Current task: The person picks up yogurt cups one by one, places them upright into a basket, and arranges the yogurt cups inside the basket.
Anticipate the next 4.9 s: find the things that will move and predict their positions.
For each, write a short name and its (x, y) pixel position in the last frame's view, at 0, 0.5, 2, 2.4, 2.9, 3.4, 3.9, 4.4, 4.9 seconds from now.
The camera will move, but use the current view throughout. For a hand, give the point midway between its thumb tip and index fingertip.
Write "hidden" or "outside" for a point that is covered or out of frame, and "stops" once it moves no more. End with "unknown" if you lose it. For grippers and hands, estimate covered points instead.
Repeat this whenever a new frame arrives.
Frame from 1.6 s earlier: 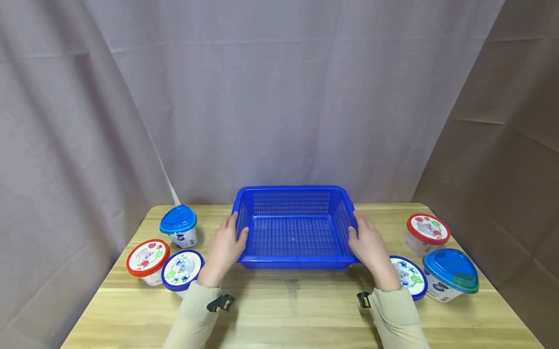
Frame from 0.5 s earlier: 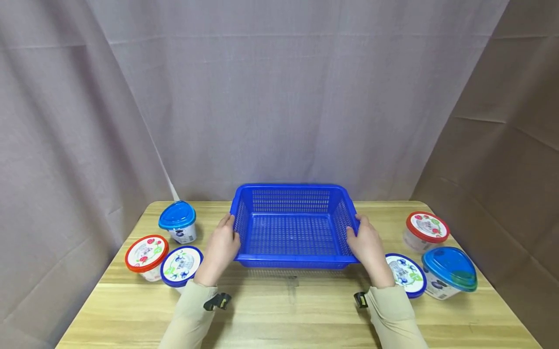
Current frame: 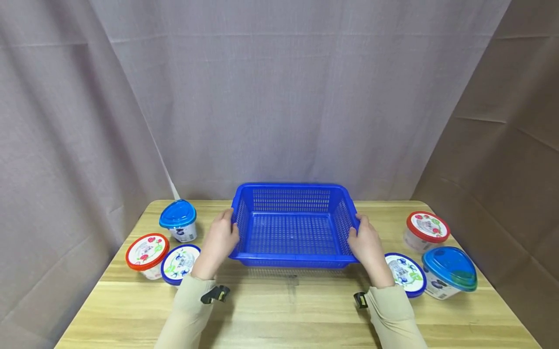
left hand: (244, 215) (232, 207) (184, 207) (187, 207) (191, 209) (189, 211) (189, 214) (188, 216) (191, 211)

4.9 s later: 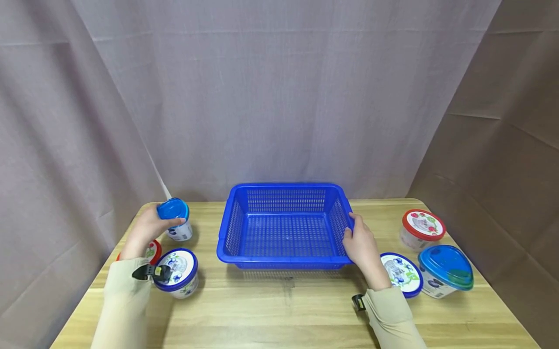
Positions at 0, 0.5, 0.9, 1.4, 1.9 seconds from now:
yogurt cup with light blue lid: (176, 218) (175, 207) (177, 195) (191, 185) (217, 175)
left hand: (184, 214) (182, 201) (184, 190) (199, 178) (221, 168)

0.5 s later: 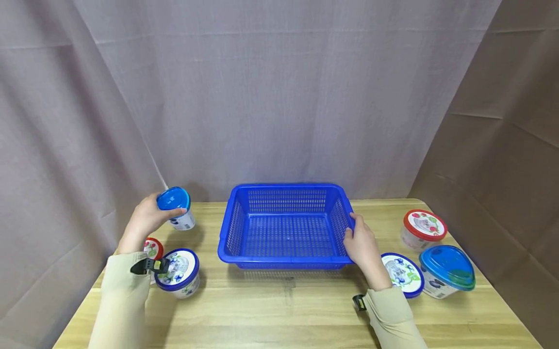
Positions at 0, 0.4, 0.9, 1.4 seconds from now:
yogurt cup with light blue lid: (176, 207) (178, 195) (192, 185) (218, 176)
left hand: (183, 201) (185, 190) (200, 179) (222, 168)

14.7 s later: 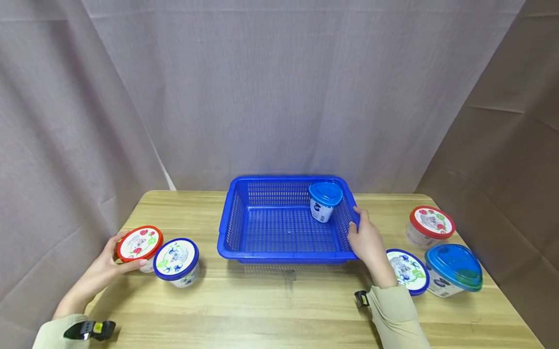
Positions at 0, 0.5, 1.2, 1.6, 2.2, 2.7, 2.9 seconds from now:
strawberry yogurt cup with red lid: (141, 249) (135, 243) (124, 227) (135, 213) (157, 187) (184, 171) (200, 166)
left hand: (146, 244) (139, 238) (128, 223) (139, 208) (160, 181) (189, 165) (202, 160)

